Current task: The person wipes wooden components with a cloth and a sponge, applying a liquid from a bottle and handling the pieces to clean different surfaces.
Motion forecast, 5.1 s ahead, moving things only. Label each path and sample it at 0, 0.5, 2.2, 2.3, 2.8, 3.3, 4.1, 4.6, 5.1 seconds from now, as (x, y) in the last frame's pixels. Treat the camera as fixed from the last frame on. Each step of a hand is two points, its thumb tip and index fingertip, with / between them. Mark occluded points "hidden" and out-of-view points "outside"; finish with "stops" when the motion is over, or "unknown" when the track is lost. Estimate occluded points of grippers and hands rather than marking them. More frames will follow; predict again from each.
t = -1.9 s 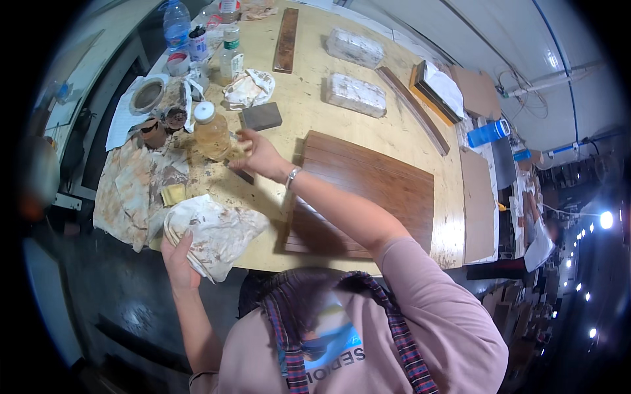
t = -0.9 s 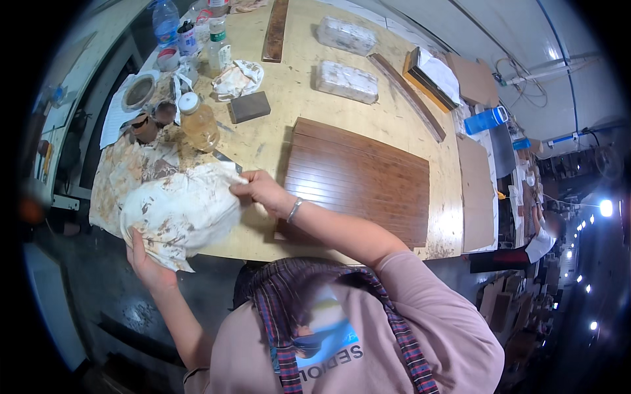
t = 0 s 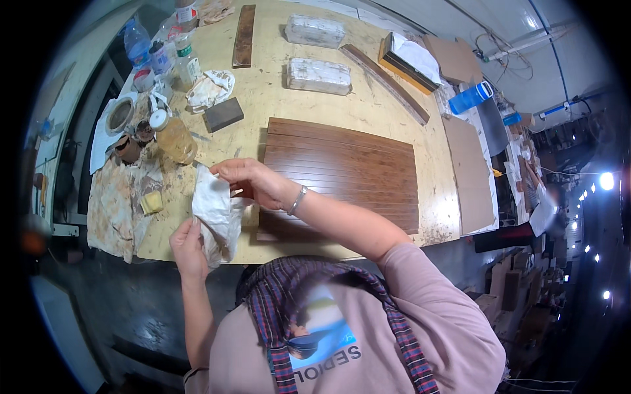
stained white cloth: (216, 215) (204, 226) (208, 269) (208, 268) (215, 247) (199, 237) (219, 248) (201, 254) (189, 233)
left hand: (195, 222)/(204, 219) (154, 229)/(161, 219) (178, 249)/(181, 249) (179, 251)/(181, 250) (194, 242)/(199, 231) (184, 244)/(188, 233) (182, 262)/(181, 254) (171, 256)/(173, 241) (166, 230)/(162, 212)
right hand: (220, 174)/(211, 175) (236, 198)/(226, 186) (199, 249)/(186, 239) (198, 249)/(186, 239) (194, 216)/(195, 217) (210, 207)/(211, 223) (242, 245)/(231, 239) (190, 194)/(192, 180) (173, 161)/(172, 122)

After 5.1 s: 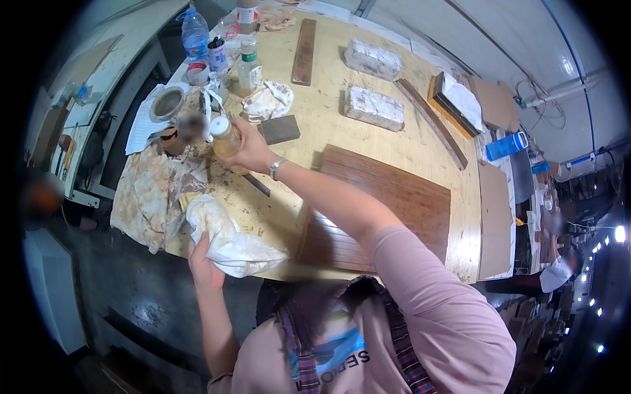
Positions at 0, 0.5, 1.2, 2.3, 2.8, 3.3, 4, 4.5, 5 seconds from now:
stained white cloth: (229, 241) (249, 238) (247, 232) (318, 211) (318, 161) (335, 164) (343, 161) (383, 174) (398, 174)
white-capped bottle of amber liquid: (230, 146) (280, 180) (282, 175) (240, 134) stops
grooved brown wooden panel: (381, 210) (381, 210) (381, 210) (377, 223) (381, 224) (390, 228) (393, 231) (403, 226) (402, 227)
left hand: (206, 234)/(203, 215) (227, 228)/(227, 208) (226, 225)/(228, 207) (331, 227)/(343, 210) (330, 177)/(335, 162) (352, 177)/(351, 163) (357, 187)/(363, 165) (390, 200)/(395, 180) (407, 196)/(410, 179)
right hand: (223, 166)/(227, 126) (277, 186)/(265, 177) (283, 182)/(274, 166) (377, 181)/(389, 164) (374, 180)/(387, 166) (375, 180)/(387, 166) (438, 185)/(434, 180) stops

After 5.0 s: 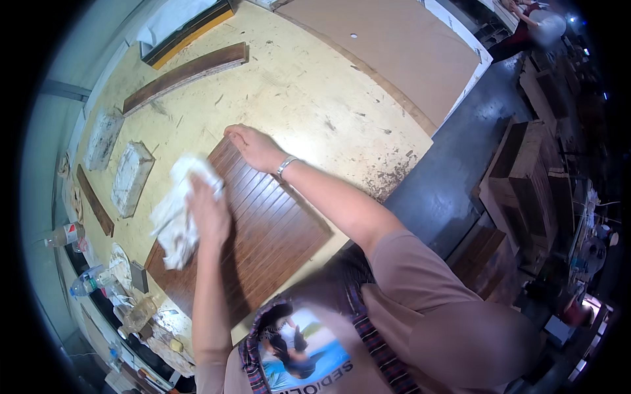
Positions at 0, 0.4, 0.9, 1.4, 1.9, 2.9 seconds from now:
stained white cloth: (181, 207) (155, 257) (183, 261) (194, 262) (205, 225) (180, 309)
left hand: (219, 192)/(204, 175) (188, 257)/(168, 243) (219, 271)/(205, 252) (234, 290)/(222, 266) (234, 266)/(230, 238) (171, 306)/(176, 296)
right hand: (233, 137)/(230, 134) (233, 134)/(229, 131) (232, 134)/(228, 131) (292, 210)/(286, 147) (283, 205)/(280, 170) (295, 199)/(288, 167)

